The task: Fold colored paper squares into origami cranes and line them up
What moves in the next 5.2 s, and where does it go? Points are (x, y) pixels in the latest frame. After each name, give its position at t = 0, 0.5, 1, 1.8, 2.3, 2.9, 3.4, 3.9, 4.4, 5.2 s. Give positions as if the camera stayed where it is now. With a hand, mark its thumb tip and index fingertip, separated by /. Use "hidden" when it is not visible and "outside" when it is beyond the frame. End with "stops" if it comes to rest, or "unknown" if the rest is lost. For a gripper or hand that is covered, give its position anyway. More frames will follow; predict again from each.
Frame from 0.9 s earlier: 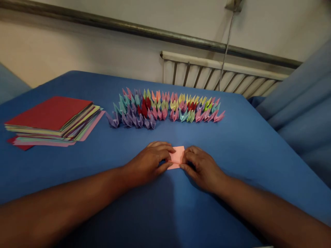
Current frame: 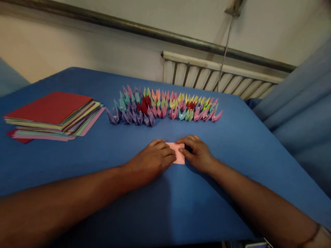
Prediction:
pink origami paper: (176, 153) (174, 156) (174, 156) (173, 155) (174, 155) (175, 154) (174, 152) (172, 148) stops
left hand: (173, 163)/(176, 162) (167, 161)/(174, 160) (170, 160)/(168, 162) (168, 157)/(170, 159) (169, 167)/(174, 165) (172, 163)/(173, 162) (174, 165)/(172, 160) (171, 158)/(170, 160) (166, 155)/(166, 156) (165, 166)/(168, 163)
right hand: (181, 148)/(176, 145) (188, 164)/(179, 160) (180, 154)/(179, 157) (182, 158)/(177, 155) (192, 162)/(177, 156) (187, 166)/(173, 157) (179, 162)/(175, 157) (177, 155)/(176, 157) (178, 151)/(178, 154) (184, 160)/(177, 158)

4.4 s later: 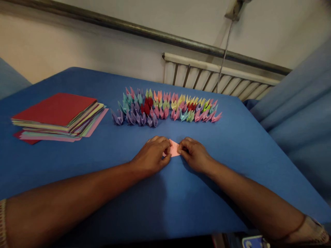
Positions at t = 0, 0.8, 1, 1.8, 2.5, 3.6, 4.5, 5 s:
pink origami paper: (173, 148) (172, 148) (175, 148) (175, 149) (168, 149) (170, 151) (172, 153) (174, 161)
left hand: (169, 155)/(169, 155) (168, 165)/(171, 162) (170, 161)/(174, 157) (172, 153)/(173, 154) (172, 153)/(176, 142) (175, 148)/(173, 154) (180, 159)/(177, 158) (177, 157)/(174, 154)
right hand: (180, 151)/(180, 153) (186, 160)/(179, 158) (183, 152)/(181, 149) (179, 152)/(183, 149) (175, 151)/(173, 147) (173, 146)/(177, 151) (173, 147)/(177, 151) (172, 153)/(178, 155)

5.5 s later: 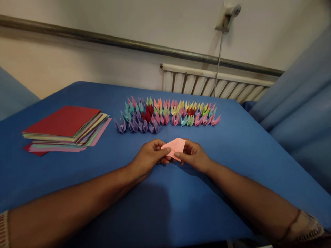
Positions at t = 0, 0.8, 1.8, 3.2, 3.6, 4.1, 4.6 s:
left hand: (173, 149)/(168, 149) (170, 143)/(176, 149) (171, 149)/(170, 139) (170, 146)/(170, 139) (171, 147)/(170, 139) (170, 146)/(169, 139) (167, 143)/(170, 139)
right hand: (175, 153)/(173, 149) (174, 155)/(177, 149) (184, 139)/(178, 149) (178, 148)/(176, 148) (183, 142)/(177, 146) (182, 142)/(177, 146) (179, 145)/(177, 147)

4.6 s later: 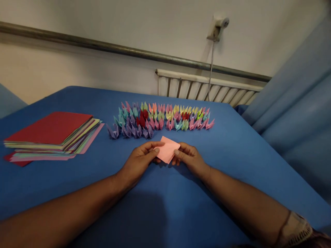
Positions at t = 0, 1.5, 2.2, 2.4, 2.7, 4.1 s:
pink origami paper: (168, 149) (168, 159) (169, 156) (168, 158) (166, 155) (166, 158)
left hand: (162, 149)/(164, 145) (172, 165)/(168, 160) (166, 157)/(167, 152) (167, 158)/(164, 159) (165, 156)/(166, 152) (162, 156)/(161, 151)
right hand: (173, 151)/(172, 153) (168, 155)/(177, 159) (166, 162)/(171, 143) (162, 167)/(171, 141) (167, 160)/(169, 143) (172, 156)/(171, 154)

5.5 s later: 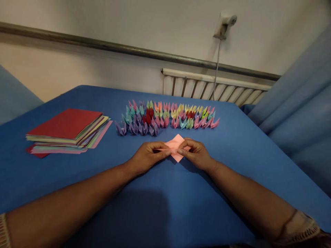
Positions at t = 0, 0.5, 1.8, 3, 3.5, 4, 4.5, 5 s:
pink origami paper: (175, 148) (176, 149) (172, 154) (167, 160) (168, 165) (173, 165) stops
left hand: (172, 153)/(172, 154) (171, 152)/(170, 153) (174, 153)/(171, 149) (173, 156)/(170, 150) (169, 163)/(176, 146) (175, 165)/(176, 164) (175, 167)/(172, 163) (173, 161)/(170, 164)
right hand: (178, 151)/(180, 153) (179, 152)/(184, 154) (174, 153)/(181, 158) (190, 137)/(182, 147) (178, 157)/(179, 159) (193, 158)/(186, 155) (194, 170)/(181, 167) (195, 172)/(182, 164)

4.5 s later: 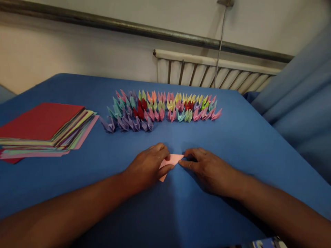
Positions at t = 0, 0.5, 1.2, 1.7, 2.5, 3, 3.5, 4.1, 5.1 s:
left hand: (172, 166)/(169, 162) (169, 160)/(167, 162) (174, 166)/(169, 162) (171, 160)/(167, 164) (172, 160)/(170, 160) (167, 160)/(169, 162) (168, 163)/(169, 165) (167, 166)/(169, 166) (161, 176)/(165, 171)
right hand: (192, 169)/(179, 165) (194, 171)/(179, 163) (194, 170)/(179, 164) (193, 170)/(178, 161) (191, 167)/(177, 157) (191, 170)/(180, 160) (193, 162)/(185, 156) (183, 176)/(185, 154) (173, 180)/(172, 150)

